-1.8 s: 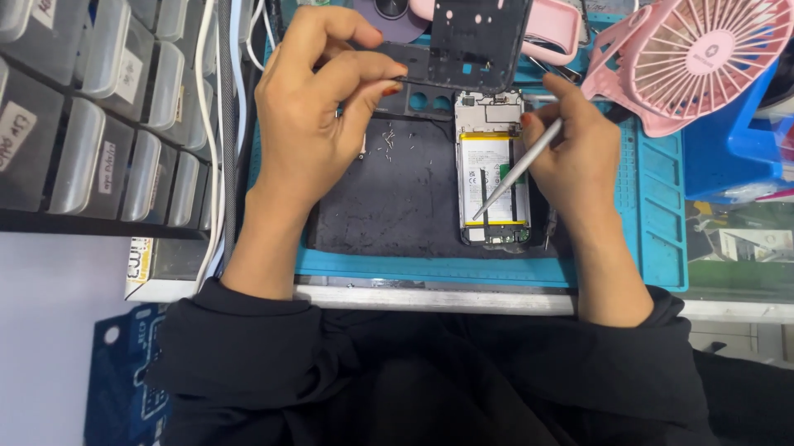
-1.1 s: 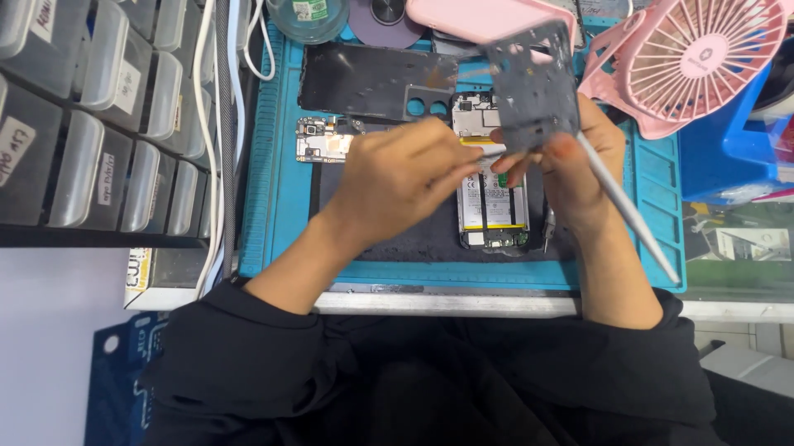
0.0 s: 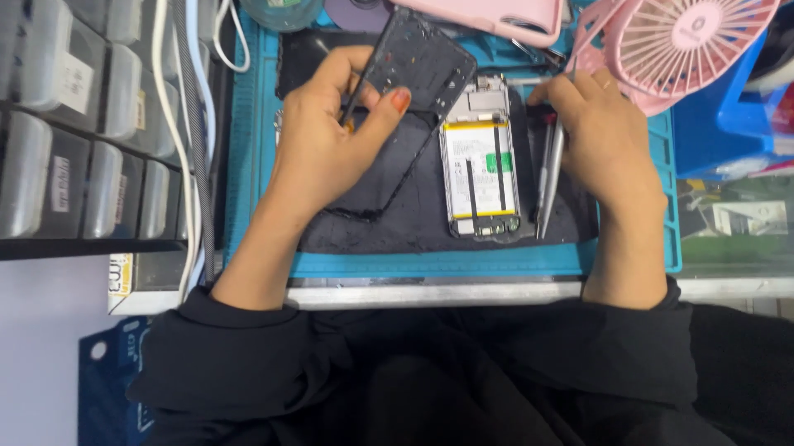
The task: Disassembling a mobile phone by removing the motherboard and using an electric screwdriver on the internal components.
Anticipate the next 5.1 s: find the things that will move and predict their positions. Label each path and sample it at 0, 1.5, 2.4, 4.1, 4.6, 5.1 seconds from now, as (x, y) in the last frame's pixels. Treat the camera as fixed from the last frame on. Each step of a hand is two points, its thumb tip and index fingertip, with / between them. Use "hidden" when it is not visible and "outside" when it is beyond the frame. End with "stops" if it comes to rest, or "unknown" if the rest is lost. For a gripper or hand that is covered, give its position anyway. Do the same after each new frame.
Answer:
black plastic phone midframe: (416, 74) (406, 80) (381, 74) (393, 64) (421, 101) (418, 103)
opened phone body with battery: (479, 159) (467, 160) (515, 139) (486, 139) stops
blue electric screwdriver pen: hidden hidden hidden hidden (672, 16) (635, 53)
left hand: (401, 96)/(389, 72) (357, 61)/(360, 89) (315, 40)/(332, 60) (351, 63)/(348, 80) (378, 112)/(450, 88) (368, 50)/(461, 73)
right hand: (582, 134)/(539, 101) (430, 177)/(507, 83) (506, 125)/(516, 69) unknown

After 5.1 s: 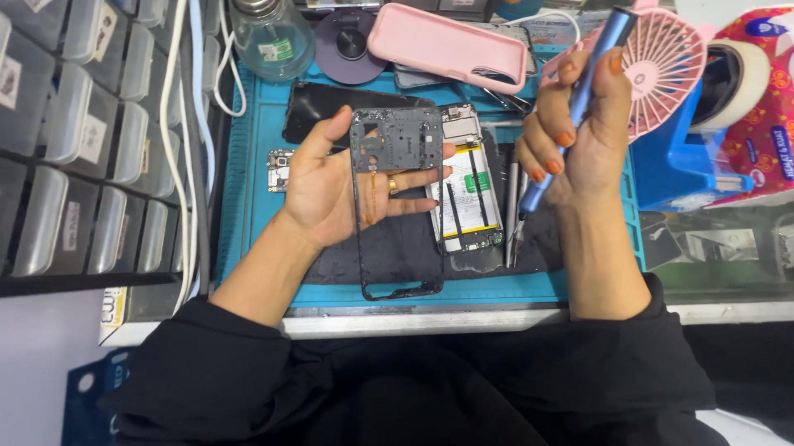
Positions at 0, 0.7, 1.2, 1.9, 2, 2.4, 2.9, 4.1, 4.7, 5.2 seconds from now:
black plastic phone midframe: (396, 151) (378, 152) (389, 166) (403, 179) (404, 181) (410, 185) (387, 165) (389, 160) (402, 171) (408, 174)
blue electric screwdriver pen: (576, 114) (548, 116) (575, 107) (487, 158) (485, 157) (473, 157) (522, 162) (627, 215) (566, 121) (573, 124)
left hand: (350, 109)/(434, 125) (322, 100)/(422, 109) (341, 117)/(434, 133) (371, 139)/(437, 137) (372, 141)/(437, 138) (381, 142)/(449, 146) (349, 118)/(423, 134) (343, 108)/(429, 127) (362, 126)/(442, 133) (367, 129)/(449, 137)
right hand: (615, 58)/(563, 81) (598, 83)/(535, 88) (587, 105)/(535, 86) (443, 166)/(481, 150) (442, 165)/(479, 149) (442, 165)/(465, 148) (498, 168)/(515, 140) (601, 208)/(626, 200) (544, 109)/(533, 128) (545, 109)/(545, 134)

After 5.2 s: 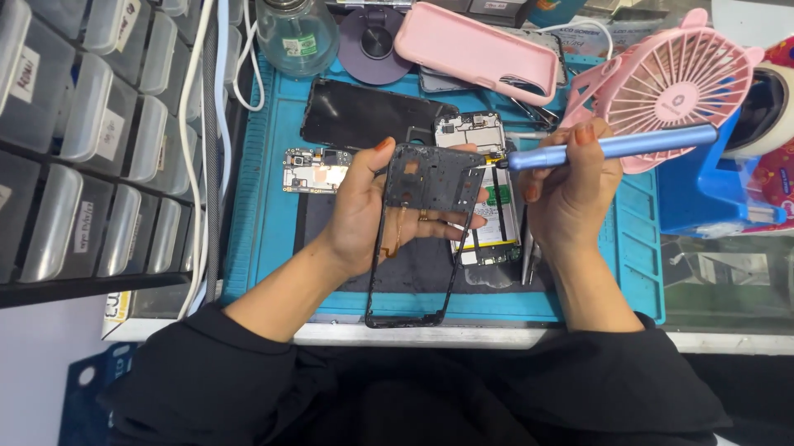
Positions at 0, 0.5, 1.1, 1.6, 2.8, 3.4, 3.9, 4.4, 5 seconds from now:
right hand: (580, 130)/(576, 155) (581, 131)/(577, 152) (582, 132)/(564, 157) (577, 133)/(556, 153) stops

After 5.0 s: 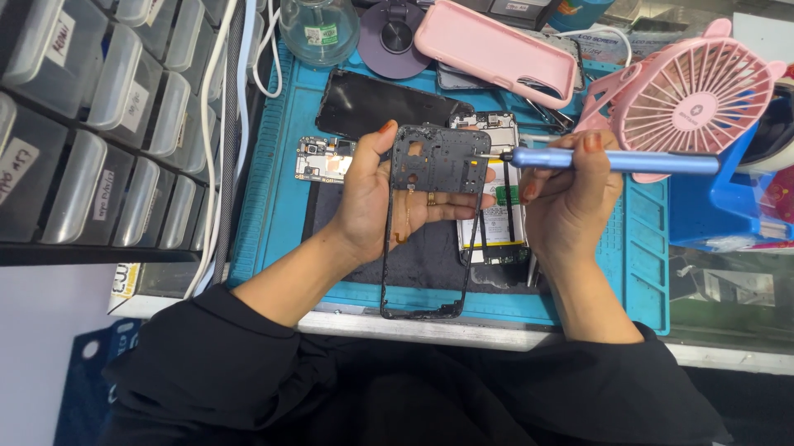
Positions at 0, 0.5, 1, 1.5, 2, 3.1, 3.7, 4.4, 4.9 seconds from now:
left hand: (394, 122)/(481, 151) (393, 123)/(480, 151) (393, 123)/(481, 153) (390, 120)/(479, 149) (390, 120)/(479, 147) (387, 119)/(472, 136) (383, 117)/(471, 133) (387, 120)/(472, 138) (388, 121)/(474, 140)

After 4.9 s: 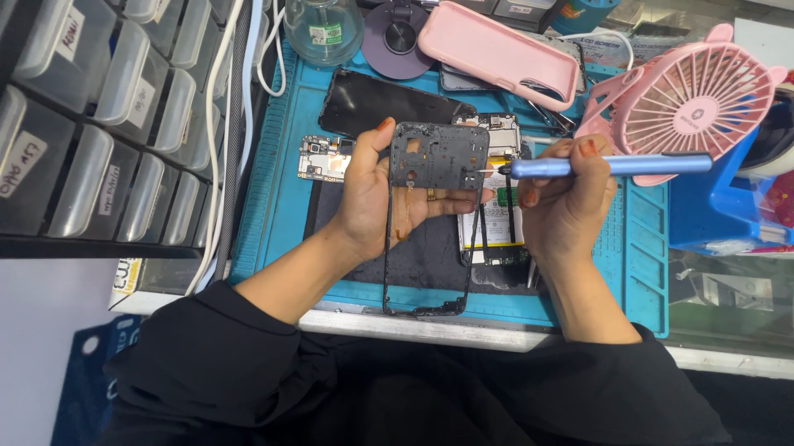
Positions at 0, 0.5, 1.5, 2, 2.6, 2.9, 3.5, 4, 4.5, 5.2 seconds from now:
left hand: (392, 121)/(477, 141) (389, 119)/(474, 133) (391, 121)/(475, 147) (390, 120)/(473, 140) (386, 119)/(470, 125) (387, 118)/(472, 126) (390, 122)/(473, 138) (389, 120)/(475, 138) (388, 120)/(473, 130) (382, 117)/(468, 123)

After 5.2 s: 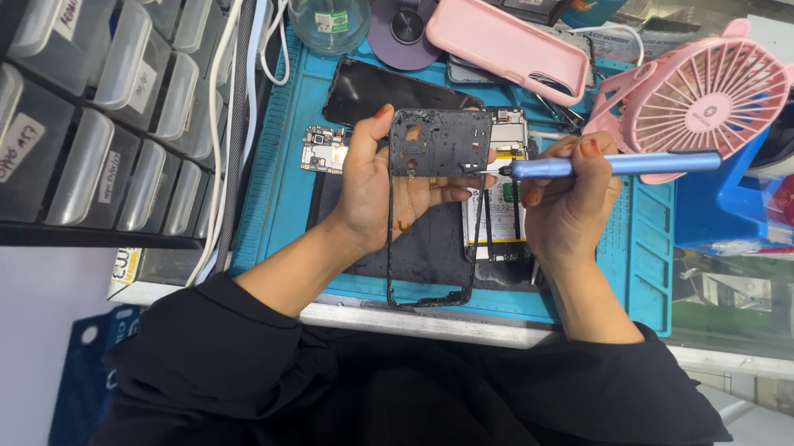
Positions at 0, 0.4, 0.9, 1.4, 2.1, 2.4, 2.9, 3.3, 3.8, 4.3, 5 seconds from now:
black plastic phone midframe: (438, 155) (437, 154) (437, 153) (440, 156) (438, 154) (439, 160) (443, 163) (415, 133) (408, 129) (410, 130) (419, 140)
blue electric screwdriver pen: (613, 165) (608, 164) (603, 164) (607, 165) (615, 172) (509, 211) (519, 207) (546, 210) stops
left hand: (390, 108)/(477, 116) (387, 107)/(476, 118) (386, 107)/(474, 119) (389, 109)/(478, 116) (389, 108)/(473, 122) (396, 114)/(473, 143) (395, 110)/(474, 143) (357, 92)/(457, 106) (374, 91)/(449, 103) (377, 89)/(450, 107) (372, 96)/(460, 116)
right hand: (585, 144)/(567, 163) (580, 144)/(567, 162) (576, 143)/(562, 164) (579, 144)/(564, 162) (617, 167)/(616, 107) (469, 187)/(481, 196) (474, 189)/(506, 185) (492, 198)/(539, 189) (491, 194)/(557, 193) (491, 198)/(541, 190) (480, 198)/(548, 190)

